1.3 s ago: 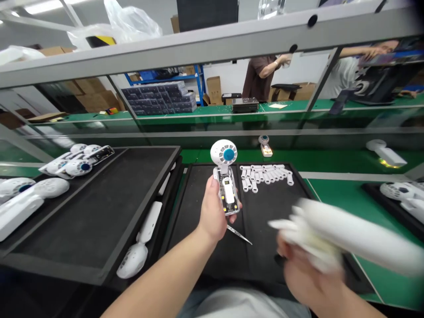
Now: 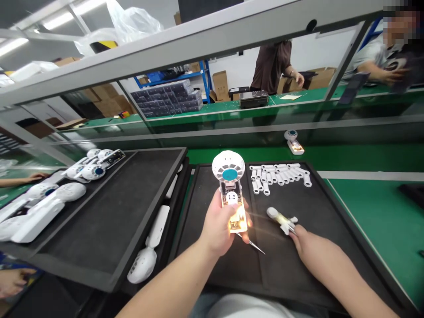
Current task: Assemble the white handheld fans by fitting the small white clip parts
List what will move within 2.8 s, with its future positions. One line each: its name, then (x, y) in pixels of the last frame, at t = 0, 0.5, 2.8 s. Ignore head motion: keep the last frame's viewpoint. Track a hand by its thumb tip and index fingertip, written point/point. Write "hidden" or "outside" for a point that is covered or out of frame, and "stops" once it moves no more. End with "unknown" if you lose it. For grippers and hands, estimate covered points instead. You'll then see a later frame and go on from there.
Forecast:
cloth-wrapped hammer with black handle: (285, 223) (413, 258) (265, 236)
white handheld fan with blue hub: (231, 190) (238, 190) (247, 211)
left hand: (240, 204)/(234, 195) (236, 193)/(241, 198) (227, 202)/(244, 209)
right hand: (292, 235)/(294, 239) (303, 233)/(297, 242) (287, 249)/(281, 256)

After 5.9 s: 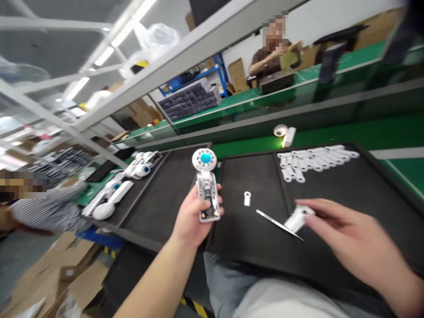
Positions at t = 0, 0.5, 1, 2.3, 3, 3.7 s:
cloth-wrapped hammer with black handle: hidden (380, 241) (380, 241) hidden (318, 207) (392, 198)
white handheld fan with blue hub: (207, 183) (268, 195) (265, 190) (257, 182) (243, 143) (294, 154)
small white plastic clip: hidden (284, 220) (271, 211) (263, 198) (248, 149) (298, 168)
left hand: (211, 201)/(211, 184) (290, 234)/(259, 190) (284, 228)/(266, 193) (253, 200)/(255, 184) (247, 142)/(249, 145) (317, 184)/(298, 152)

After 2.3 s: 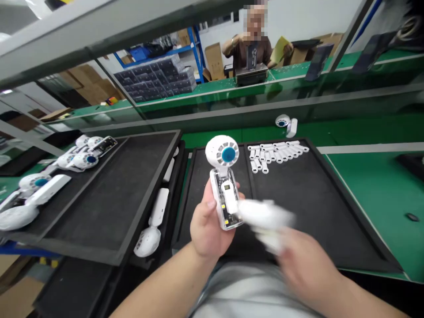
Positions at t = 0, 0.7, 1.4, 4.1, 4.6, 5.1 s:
cloth-wrapped hammer with black handle: hidden (277, 199) (334, 193) hidden hidden (255, 207)
white handheld fan with blue hub: (225, 179) (215, 137) (266, 150) hidden hidden (284, 122)
white handheld fan with blue hub: hidden hidden hidden outside (113, 192) (235, 200)
small white plastic clip: (230, 197) (219, 144) (264, 166) hidden hidden hidden
left hand: (219, 201)/(223, 182) (218, 137)/(221, 140) (279, 181)/(264, 149) outside (124, 197)/(120, 200) (251, 245)/(240, 191)

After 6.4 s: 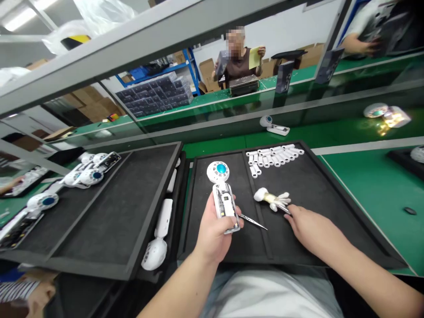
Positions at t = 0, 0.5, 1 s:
cloth-wrapped hammer with black handle: (276, 202) (258, 211) hidden
white handheld fan with blue hub: (223, 194) (226, 193) (236, 192)
small white plastic clip: (228, 205) (232, 206) (240, 211)
left hand: (239, 221)/(228, 193) (245, 223)/(234, 193) (246, 229)/(238, 199)
right hand: (289, 216)/(291, 219) (267, 232)/(273, 250) unknown

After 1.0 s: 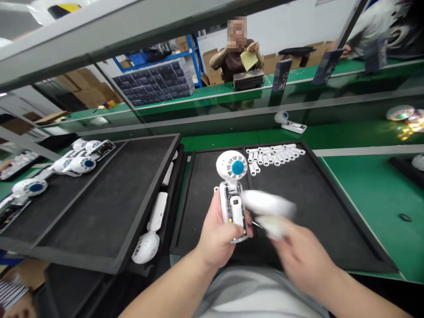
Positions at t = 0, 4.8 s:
white handheld fan with blue hub: (233, 192) (302, 116)

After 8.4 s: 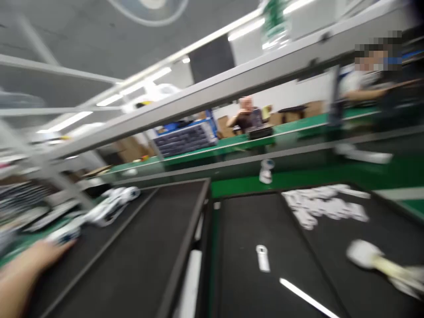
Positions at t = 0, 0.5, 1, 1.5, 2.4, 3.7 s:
cloth-wrapped hammer with black handle: (394, 269) (394, 269) (394, 269) (394, 269) (394, 269) (296, 229)
white handheld fan with blue hub: hidden (87, 205) (222, 177) (249, 182) (271, 195) (267, 182)
small white plastic clip: hidden hidden hidden (360, 210) (294, 222) (269, 193)

